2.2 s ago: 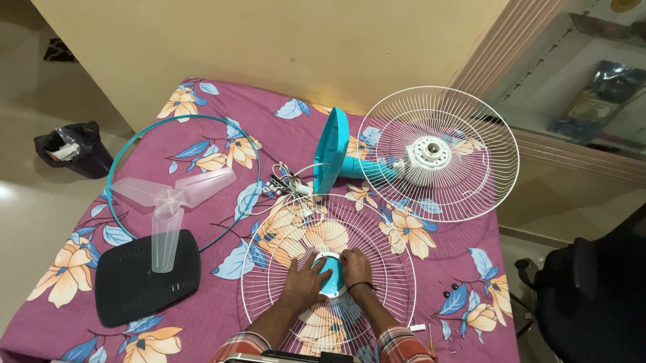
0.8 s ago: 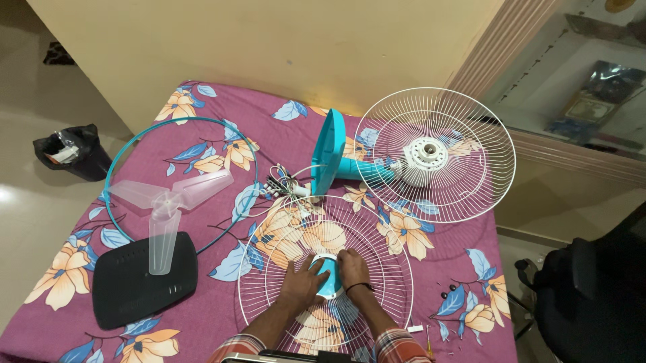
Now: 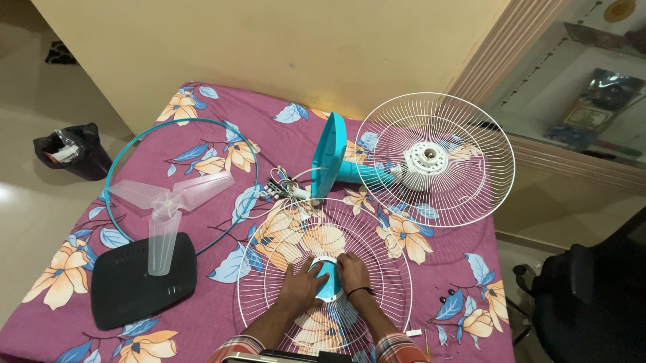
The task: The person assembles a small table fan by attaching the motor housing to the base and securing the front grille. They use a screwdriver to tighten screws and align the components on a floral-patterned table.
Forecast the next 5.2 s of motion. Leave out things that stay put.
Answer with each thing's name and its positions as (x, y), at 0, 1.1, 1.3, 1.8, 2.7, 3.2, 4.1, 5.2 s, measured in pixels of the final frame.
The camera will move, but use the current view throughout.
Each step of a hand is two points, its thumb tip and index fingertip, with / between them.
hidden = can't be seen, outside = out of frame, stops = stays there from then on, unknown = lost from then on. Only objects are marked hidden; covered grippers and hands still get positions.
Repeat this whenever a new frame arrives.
yellow-handled screwdriver: (427, 348) (427, 348) (427, 348) (419, 341) (415, 274) (366, 269) (332, 275) (324, 275)
left hand: (323, 308)/(327, 275) (344, 304)/(345, 282) (355, 306)/(354, 283) (338, 321)/(329, 294) (326, 326)/(319, 296) (307, 303)/(302, 275) (309, 310)/(303, 268) (296, 301)/(305, 270)
right hand: (339, 264)/(339, 262) (460, 325)/(458, 320) (462, 339)/(459, 335) (424, 349)/(428, 342) (417, 291)/(425, 274) (373, 276)/(372, 267) (334, 279)/(334, 276) (325, 279)/(325, 272)

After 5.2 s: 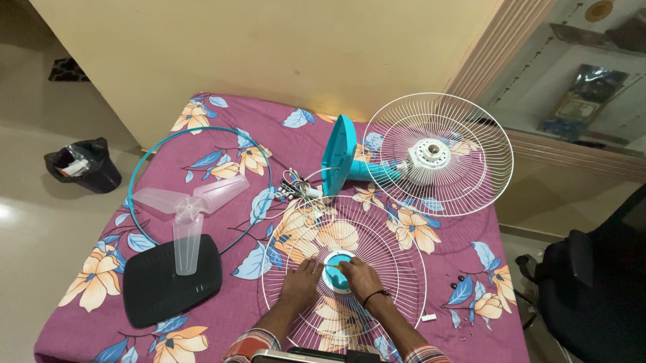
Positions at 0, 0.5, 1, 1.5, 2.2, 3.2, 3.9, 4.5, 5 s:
left hand: (313, 292)/(320, 262) (311, 286)/(313, 259) (276, 256)/(263, 231) (266, 271)/(265, 248) (265, 256)/(260, 244) (268, 264)/(263, 244) (311, 282)/(318, 273) (305, 283)/(316, 272) (305, 283)/(317, 271)
right hand: (341, 269)/(340, 263) (341, 261)/(336, 259) (335, 261)/(339, 263) (333, 258)/(342, 256) (333, 266)/(331, 264) (334, 258)/(338, 259) (336, 268)/(339, 267) stops

